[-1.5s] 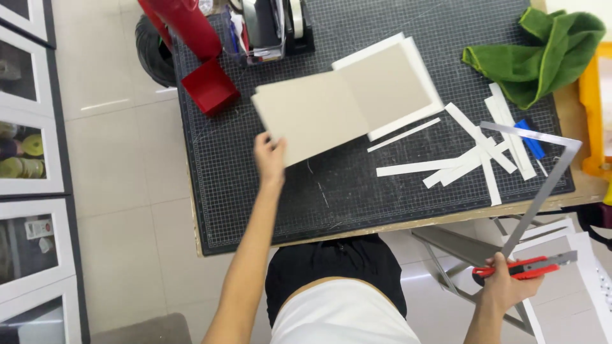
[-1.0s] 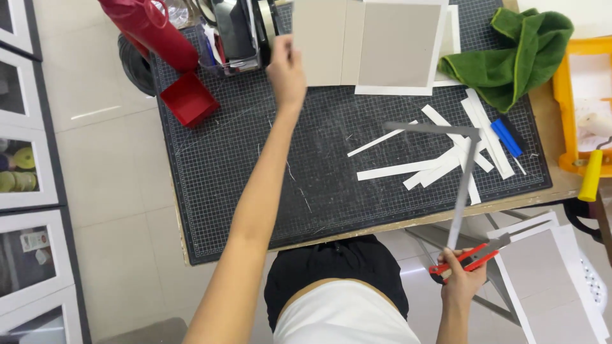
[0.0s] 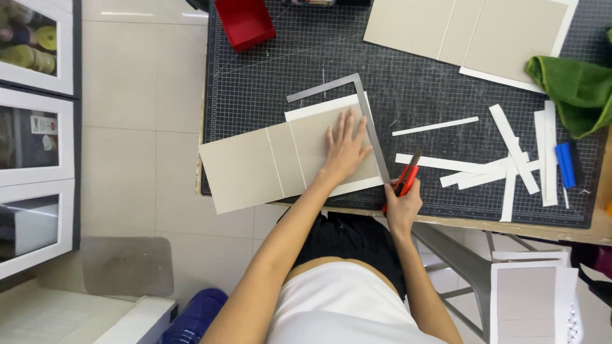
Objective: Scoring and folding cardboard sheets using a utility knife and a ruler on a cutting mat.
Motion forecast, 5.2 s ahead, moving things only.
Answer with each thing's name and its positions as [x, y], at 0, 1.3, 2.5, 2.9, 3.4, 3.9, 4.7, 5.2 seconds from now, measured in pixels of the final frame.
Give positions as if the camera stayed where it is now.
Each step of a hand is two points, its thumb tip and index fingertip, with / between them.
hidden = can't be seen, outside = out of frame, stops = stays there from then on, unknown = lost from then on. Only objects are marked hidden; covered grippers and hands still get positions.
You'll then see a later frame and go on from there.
red utility knife: [406, 179] [371, 110] [329, 120] [423, 117] [369, 122] [390, 141] [344, 112] [330, 103]
L-shaped metal ruler: [371, 126] [312, 124] [314, 127] [328, 127] [315, 129] [308, 94] [293, 84] [288, 85]
grey cardboard cover with white border on one panel: [289, 159] [279, 163] [278, 166] [279, 165] [285, 167] [258, 177] [303, 152] [299, 154]
left hand: [370, 149]/[366, 123] [328, 141]/[315, 117] [326, 141]/[313, 129] [324, 141]/[312, 128] [215, 166]/[197, 169] [242, 250]/[241, 248] [301, 90]/[280, 65] [306, 95]/[280, 68]
right hand: [388, 187]/[402, 179] [360, 128]/[363, 113] [345, 124]/[321, 119] [430, 121]/[404, 114] [383, 140]/[379, 119] [368, 156]/[386, 135] [333, 130]/[343, 112] [321, 123]/[330, 100]

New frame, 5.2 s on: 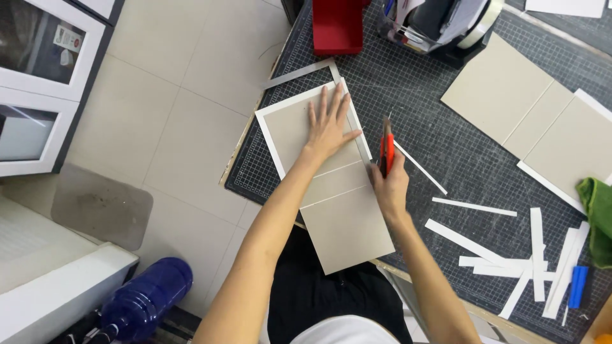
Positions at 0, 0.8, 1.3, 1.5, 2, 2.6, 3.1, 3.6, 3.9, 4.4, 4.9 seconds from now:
red utility knife: [387, 149] [349, 103] [398, 190] [388, 157] [489, 262] [492, 302] outside outside [454, 340] outside outside
L-shaped metal ruler: [354, 117] [351, 124] [352, 125] [371, 134] stops
grey cardboard cover with white border on one panel: [333, 182] [333, 184] [331, 182] [325, 184] [320, 180] [323, 149] [556, 130] [552, 133] stops
thin white paper strip: hidden hidden [380, 142] [382, 144] [523, 261] hidden hidden hidden hidden hidden hidden
long white paper strip: hidden hidden hidden hidden hidden [590, 270] [597, 256] stops
left hand: [364, 130]/[348, 94] [352, 144]/[340, 95] [351, 145]/[339, 96] [338, 147]/[317, 107] [280, 153]/[271, 150] [302, 134]/[283, 142] outside [460, 208]/[481, 197] [372, 203]/[384, 187] [419, 243]/[436, 233] outside
right hand: [370, 165]/[389, 148] [353, 124]/[346, 100] [392, 199]/[387, 176] [384, 172]/[389, 147] [478, 269]/[492, 252] [479, 302]/[482, 293] outside outside outside outside outside

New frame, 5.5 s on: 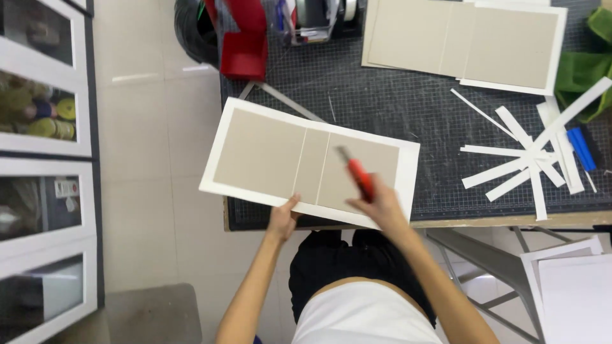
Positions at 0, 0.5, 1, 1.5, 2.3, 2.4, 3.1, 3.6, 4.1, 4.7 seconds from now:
red utility knife: [359, 177] [356, 141] [349, 121] [320, 147] [316, 143] [313, 143] [358, 160] [434, 185] [434, 164] [447, 146]
grey cardboard cover with white border all around: [312, 165] [299, 174] [297, 181] [296, 177] [298, 177] [297, 178] [298, 175] [297, 177] [296, 179] [334, 176]
left hand: [302, 201]/[298, 191] [279, 208]/[265, 211] [342, 168]/[305, 148] [343, 172]/[305, 145] [348, 171]/[305, 145] [347, 172]/[305, 145] [351, 168]/[315, 137] [350, 169]/[316, 138] [323, 240]/[333, 206] [425, 194]/[409, 165]
right hand: [349, 201]/[360, 184] [358, 157]/[357, 139] [354, 137]/[347, 119] [335, 155]/[315, 143] [332, 149]/[311, 143] [333, 148]/[311, 142] [374, 163]/[353, 158] [453, 191]/[428, 180] [437, 170]/[425, 151] [444, 158]/[446, 134]

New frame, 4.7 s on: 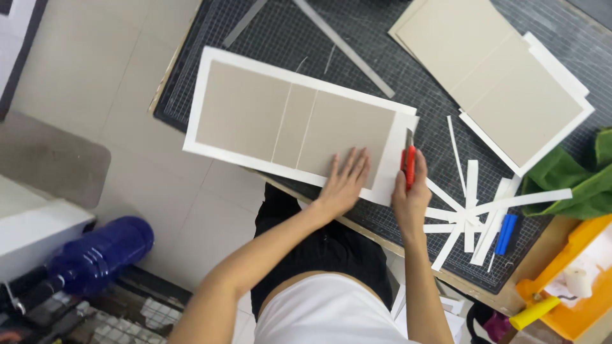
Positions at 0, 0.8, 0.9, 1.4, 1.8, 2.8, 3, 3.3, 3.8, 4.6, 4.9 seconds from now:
red utility knife: [409, 162] [392, 132] [393, 133] [370, 216] [398, 214] [329, 103] [291, 69] [279, 51] [284, 51] [323, 120] [327, 125]
grey cardboard cover with white border all around: [295, 126] [295, 124] [296, 123] [294, 127] [293, 125] [288, 133] [281, 135] [285, 133] stops
left hand: [363, 193]/[367, 159] [359, 160]/[382, 131] [361, 154]/[383, 130] [352, 182]/[380, 131] [328, 116]/[338, 91] [272, 196]/[265, 204] [282, 140]/[270, 122] [303, 107]/[278, 52] [303, 114]/[276, 52] [307, 113]/[295, 53] [305, 112]/[295, 52]
right hand: [400, 172]/[417, 151] [385, 148]/[395, 126] [384, 152]/[393, 129] [365, 233]/[371, 210] [397, 220]/[400, 197] [324, 112]/[334, 84] [295, 86]/[290, 58] [283, 67]/[280, 42] [296, 71]/[280, 47] [336, 138]/[321, 118] [338, 141]/[324, 119]

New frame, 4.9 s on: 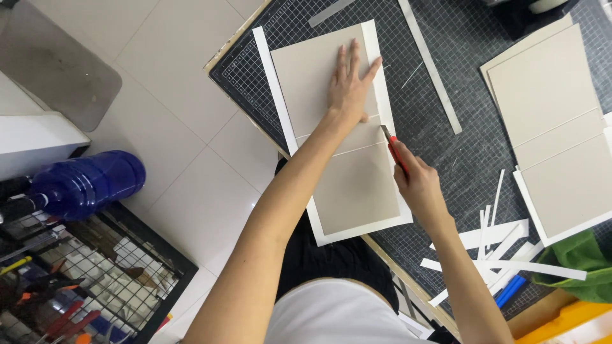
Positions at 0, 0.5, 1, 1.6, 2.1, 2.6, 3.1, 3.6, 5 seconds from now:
red utility knife: [394, 147] [390, 139] [389, 140] [401, 142] [389, 140] [391, 151] [392, 161] [394, 161] [417, 185]
left hand: [363, 120]/[378, 56] [365, 140]/[387, 94] stops
right hand: [399, 166]/[394, 141] [390, 159]/[390, 135] [395, 160]/[390, 135] [400, 160]/[401, 135] [394, 160]/[391, 136] [396, 171]/[393, 146] [398, 180]/[393, 157] [401, 181]/[395, 158] [424, 188]/[442, 180]

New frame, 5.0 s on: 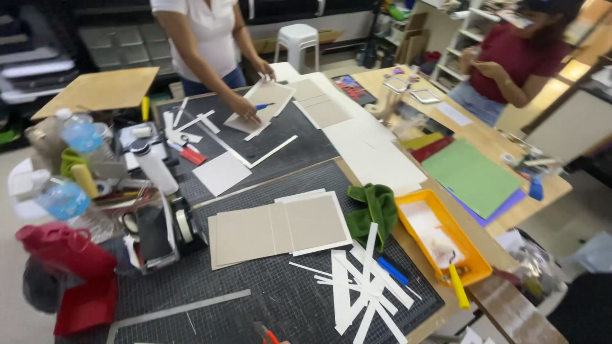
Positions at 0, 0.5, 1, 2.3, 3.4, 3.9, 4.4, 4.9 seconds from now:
red utility knife: [269, 335] [279, 336] [281, 340] [275, 335] outside outside outside outside
grey cardboard cover with white border all around: hidden outside outside outside outside outside outside [249, 338]
right hand: [273, 330]/[271, 313] outside outside outside outside outside outside outside

